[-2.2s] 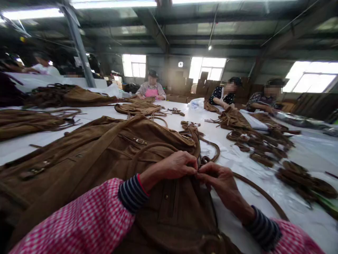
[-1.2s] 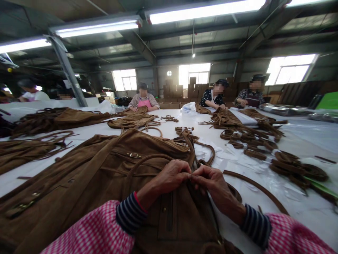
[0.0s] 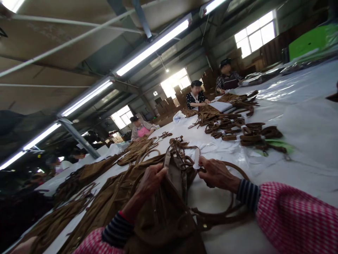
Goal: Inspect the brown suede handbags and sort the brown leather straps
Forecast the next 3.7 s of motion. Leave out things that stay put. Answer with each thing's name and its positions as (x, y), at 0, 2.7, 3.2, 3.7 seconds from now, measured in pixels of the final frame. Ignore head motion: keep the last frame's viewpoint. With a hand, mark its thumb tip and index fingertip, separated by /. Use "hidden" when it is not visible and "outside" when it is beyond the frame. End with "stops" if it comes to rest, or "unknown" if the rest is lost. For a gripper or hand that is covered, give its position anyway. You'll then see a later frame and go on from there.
brown suede handbag: (129, 208) (138, 205) (138, 203) (141, 199)
left hand: (167, 168)/(160, 176) (170, 145)/(170, 150) (167, 145)/(166, 150) (169, 143)/(167, 143)
right hand: (203, 173)/(201, 167) (189, 159)/(192, 162) (202, 186)/(210, 189) (215, 184)/(215, 187)

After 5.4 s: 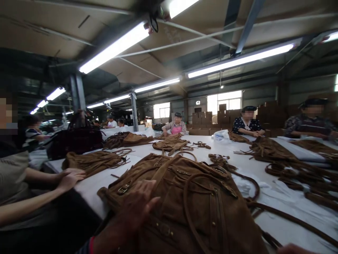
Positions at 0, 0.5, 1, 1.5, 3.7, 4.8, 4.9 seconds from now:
brown suede handbag: (177, 201) (188, 193) (177, 127) (170, 141) stops
brown suede handbag: hidden hidden (171, 189) (164, 188) (180, 200) (178, 177) (177, 177)
left hand: (161, 202)/(162, 191) (155, 202)/(149, 181) (150, 121)/(145, 119) (138, 171)/(133, 171) unknown

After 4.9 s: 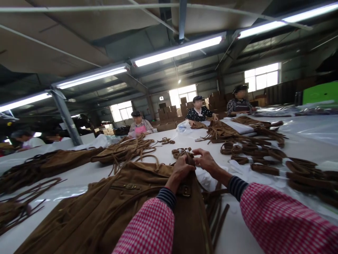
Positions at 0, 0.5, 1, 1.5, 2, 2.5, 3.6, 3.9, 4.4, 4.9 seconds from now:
brown suede handbag: (121, 213) (118, 218) (113, 231) (124, 232) outside (109, 228) outside outside outside outside
left hand: (196, 168)/(195, 160) (184, 149)/(185, 157) (175, 153)/(176, 157) (186, 165)/(192, 159) (190, 225)/(196, 227) unknown
right hand: (195, 160)/(191, 153) (191, 155)/(189, 155) (219, 220)/(219, 225) outside outside (198, 223)/(199, 228) (189, 202)/(182, 197) (185, 201)/(179, 195) (188, 206)/(186, 205) (187, 227)/(186, 230)

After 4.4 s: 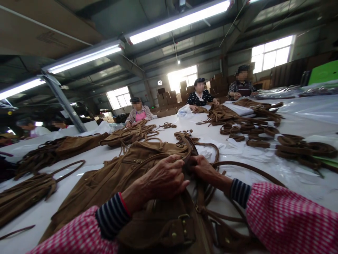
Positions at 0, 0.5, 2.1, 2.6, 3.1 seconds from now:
brown suede handbag: (127, 201) (127, 202) (169, 154) (158, 167) (157, 168)
left hand: (188, 181)/(178, 180) (177, 180)/(180, 180) unknown
right hand: (190, 172)/(188, 171) (190, 185)/(189, 186) (202, 172)/(201, 169) (327, 175)/(321, 178) outside/(330, 192)

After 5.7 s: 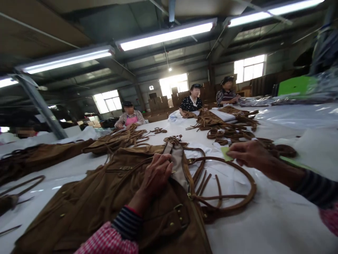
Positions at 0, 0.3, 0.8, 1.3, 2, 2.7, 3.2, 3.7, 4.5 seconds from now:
brown suede handbag: (116, 205) (125, 198) (119, 198) (113, 203) (120, 197) (125, 200) (145, 172) (155, 173) (153, 178)
small light green label: (227, 153) (174, 166) hidden hidden hidden hidden hidden hidden hidden
left hand: (171, 164)/(172, 171) (168, 163)/(169, 170) (170, 165)/(171, 170) (169, 162)/(167, 171) (174, 168)/(171, 174) (175, 166)/(170, 168) (169, 163)/(174, 164) (170, 159)/(172, 160) (171, 160)/(172, 160)
right hand: (228, 154)/(231, 159) (174, 165)/(180, 167) (170, 164)/(173, 163) (172, 171)/(174, 172) (181, 185)/(180, 184) (178, 165)/(177, 165) (173, 166)/(170, 163) (222, 158)/(216, 159) (330, 201)/(332, 212)

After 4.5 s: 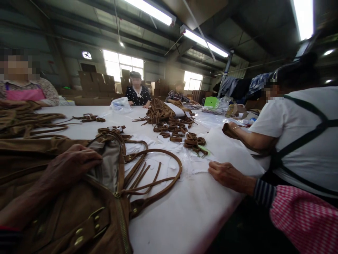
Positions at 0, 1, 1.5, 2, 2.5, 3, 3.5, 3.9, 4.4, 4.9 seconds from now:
brown suede handbag: (55, 194) (53, 194) (49, 200) (45, 200) (49, 203) (26, 205) (27, 200) (42, 201) (21, 209) (7, 199)
left hand: (98, 160)/(102, 161) (100, 161)/(102, 161) (101, 161)/(103, 162) (102, 161)/(103, 162) (102, 161)/(104, 161) (100, 161)/(102, 163) (100, 161)/(101, 163) (101, 161)/(102, 162) (100, 162)/(101, 165) (98, 164)/(99, 169)
right hand: (214, 171)/(214, 177) (206, 160)/(207, 162) (196, 169)/(198, 174) (195, 178)/(199, 182) (211, 206)/(216, 204) (199, 190)/(202, 192) (206, 193)/(205, 194) (213, 184)/(214, 183) (203, 158)/(207, 163) (165, 130)/(165, 132)

